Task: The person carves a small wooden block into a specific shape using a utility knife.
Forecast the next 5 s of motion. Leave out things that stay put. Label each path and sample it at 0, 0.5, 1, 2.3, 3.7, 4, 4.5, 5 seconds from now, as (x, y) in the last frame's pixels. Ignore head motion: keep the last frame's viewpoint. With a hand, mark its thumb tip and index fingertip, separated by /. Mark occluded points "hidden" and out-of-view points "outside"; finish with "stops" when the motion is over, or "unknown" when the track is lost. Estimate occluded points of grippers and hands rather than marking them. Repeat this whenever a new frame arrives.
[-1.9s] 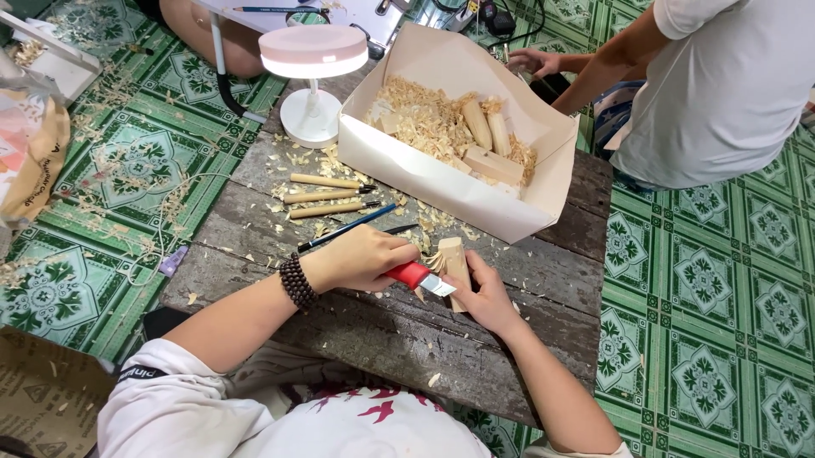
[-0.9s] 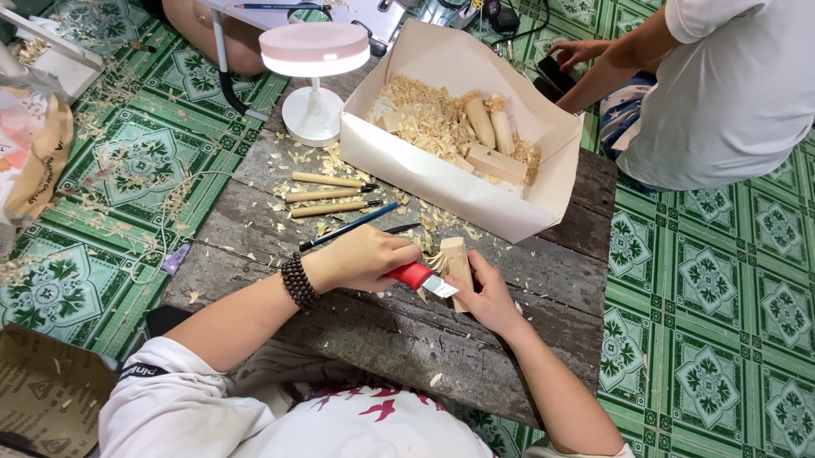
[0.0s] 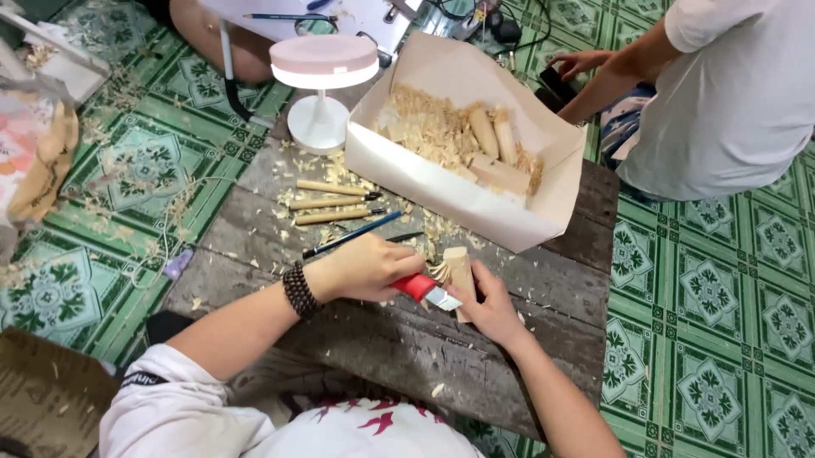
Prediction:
red utility knife: (415, 285) (414, 287) (416, 270) (410, 251) (427, 242) (425, 244) (450, 221) (468, 179)
small partly carved wooden block: (460, 280) (460, 280) (481, 267) (485, 268) (493, 248) (482, 229) (502, 217) (537, 164)
left hand: (397, 282)/(414, 266) (396, 282)/(413, 269) (401, 270)/(413, 257) (396, 250)/(409, 238) (416, 244)/(425, 216) (416, 247)/(419, 224) (441, 214)/(441, 194) (449, 176)/(447, 151)
right hand: (449, 287)/(452, 277) (449, 286)/(451, 270) (476, 273)/(474, 245) (457, 283)/(484, 240) (459, 265)/(485, 234) (430, 267)/(471, 224) (436, 262)/(480, 217) (460, 206)/(512, 157)

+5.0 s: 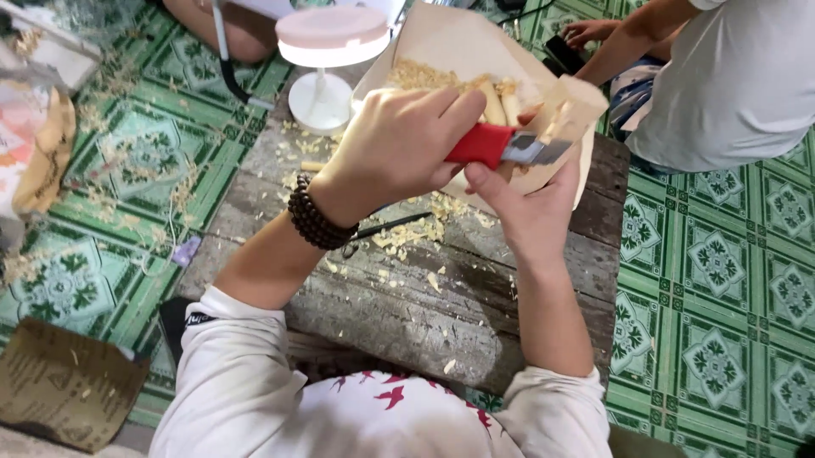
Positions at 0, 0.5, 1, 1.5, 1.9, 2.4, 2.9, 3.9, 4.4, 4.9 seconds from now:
red utility knife: (481, 144) (477, 152) (479, 153) (477, 159) (469, 158) (467, 161) (470, 152) (473, 143) (471, 135) (466, 143)
small partly carved wooden block: (555, 125) (538, 143) (550, 142) (549, 143) (539, 144) (540, 146) (538, 142) (530, 138) (526, 137) (534, 129)
left hand: (461, 140)/(459, 114) (465, 148)/(458, 116) (474, 144)/(463, 116) (500, 179)/(461, 126) (462, 166)/(450, 130) (453, 165)/(446, 134) (459, 151)/(449, 125) (449, 136)/(447, 108) (449, 131)/(449, 111) (456, 163)/(449, 128)
right hand: (473, 172)/(528, 118) (473, 177)/(523, 129) (474, 184)/(551, 121) (467, 180)/(543, 118) (457, 176)/(538, 116) (460, 180)/(539, 122) (469, 173)/(532, 117) (480, 155)/(532, 112) (479, 148)/(533, 105) (484, 163)/(534, 102)

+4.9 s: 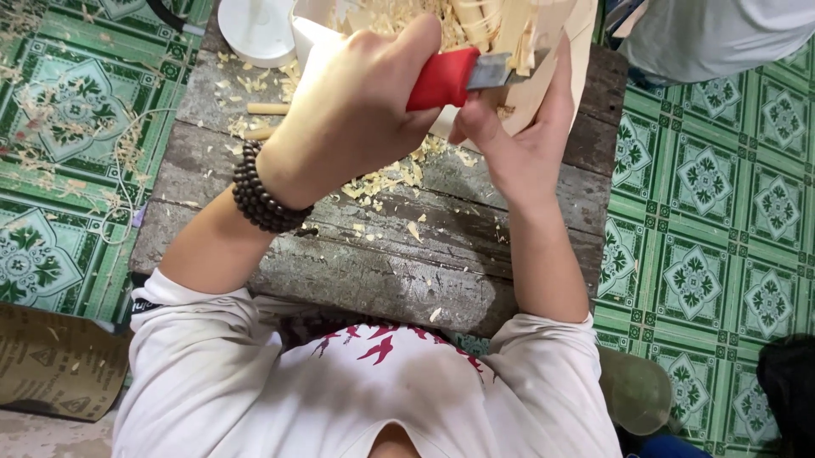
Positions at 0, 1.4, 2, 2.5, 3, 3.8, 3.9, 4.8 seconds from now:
red utility knife: (443, 79) (450, 78) (448, 84) (442, 90) (451, 77) (447, 69) (447, 74) (455, 96)
small partly carved wooden block: (531, 53) (546, 53) (541, 59) (532, 64) (527, 58) (527, 53) (528, 55) (565, 71)
left hand: (433, 105)/(420, 59) (421, 74)/(415, 60) (432, 97)/(418, 59) (418, 104)/(408, 65) (419, 68)/(411, 44) (430, 74)/(420, 32) (426, 79)/(419, 36) (442, 108)/(417, 64)
right hand: (467, 104)/(532, 13) (451, 97)/(559, 9) (437, 115)/(550, 14) (432, 118)/(548, 28) (436, 105)/(537, 24) (448, 109)/(553, 17) (449, 110)/(557, 18) (454, 131)/(596, 34)

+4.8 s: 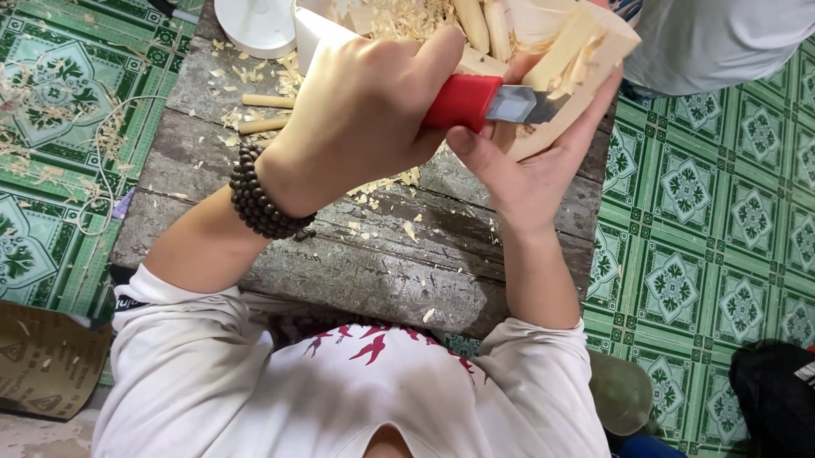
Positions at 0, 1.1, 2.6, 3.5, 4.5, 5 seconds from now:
red utility knife: (462, 102) (456, 107) (456, 67) (458, 71) (453, 58) (442, 67)
small partly carved wooden block: (569, 81) (536, 68) (544, 48) (540, 56) (515, 63) (520, 57)
left hand: (448, 112)/(428, 68) (417, 83)/(410, 65) (411, 65)/(402, 38) (439, 43)/(409, 24) (431, 59)/(412, 36) (419, 81)/(426, 47)
right hand: (458, 136)/(599, 48) (449, 143)/(563, 23) (451, 93)/(577, 3) (444, 90)/(536, 21) (452, 81)/(529, 28) (444, 100)/(563, 20)

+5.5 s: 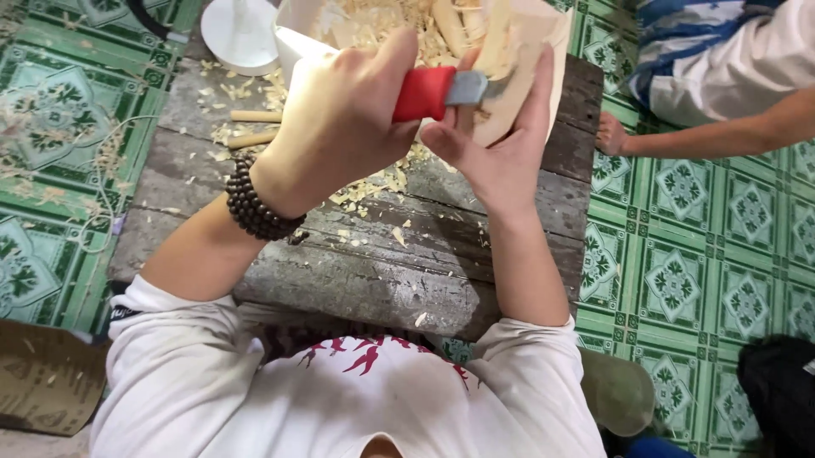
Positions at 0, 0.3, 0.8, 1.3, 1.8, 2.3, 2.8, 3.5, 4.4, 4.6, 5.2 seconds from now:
red utility knife: (423, 94) (428, 108) (422, 84) (424, 90) (420, 84) (422, 82) (410, 96) (405, 90) (420, 104) (426, 120) (429, 128)
small partly carved wooden block: (504, 70) (520, 75) (487, 48) (497, 59) (488, 64) (495, 63) (491, 64) (483, 89) (505, 90) (513, 89) (513, 91)
left hand: (435, 111)/(397, 70) (425, 106)/(405, 70) (393, 94)/(384, 56) (398, 54)/(377, 60) (377, 60)/(368, 44) (399, 46)/(362, 14) (383, 92)/(366, 73) (386, 98)/(377, 68) (404, 104)/(388, 63) (412, 118)/(390, 95) (399, 124)/(386, 92)
right hand: (435, 136)/(532, 34) (438, 144)/(512, 34) (431, 101)/(479, 34) (451, 95)/(481, 34) (439, 85)/(483, 29) (441, 78)/(488, 28) (438, 117)/(505, 31) (427, 139)/(496, 30) (493, 129)/(478, 58) (493, 133)/(483, 47) (439, 165)/(479, 55)

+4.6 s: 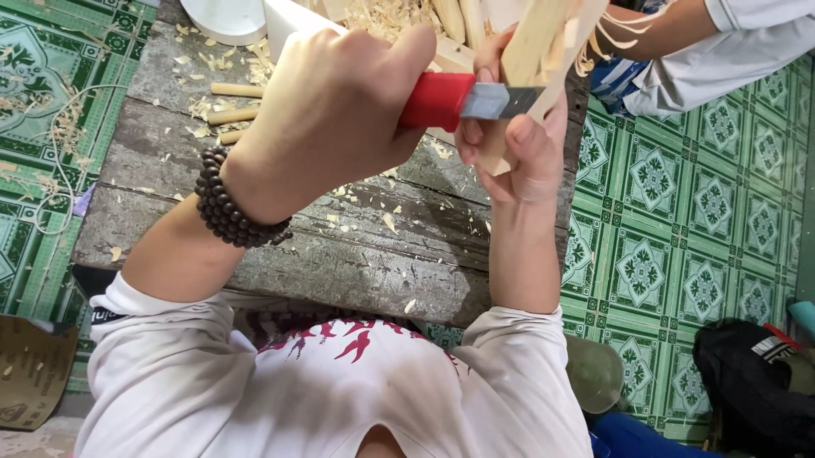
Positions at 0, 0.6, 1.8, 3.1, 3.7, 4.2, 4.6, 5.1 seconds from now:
red utility knife: (437, 100) (439, 109) (438, 81) (443, 91) (441, 77) (439, 82) (442, 70) (443, 64)
small partly carved wooden block: (539, 70) (542, 73) (537, 65) (528, 69) (523, 68) (521, 72) (518, 65) (515, 57)
left hand: (420, 96)/(399, 68) (404, 101)/(394, 65) (445, 58)/(407, 13) (430, 70)/(406, 38) (441, 60)/(408, 14) (432, 73)/(413, 23) (444, 56)/(408, 18) (427, 47)/outside
right hand: (514, 121)/(505, 17) (450, 153)/(505, 27) (438, 112)/(508, 53) (439, 138)/(515, 44) (434, 102)/(507, 37) (425, 113)/(507, 35) (430, 95)/(525, 18) (444, 85)/(506, 35)

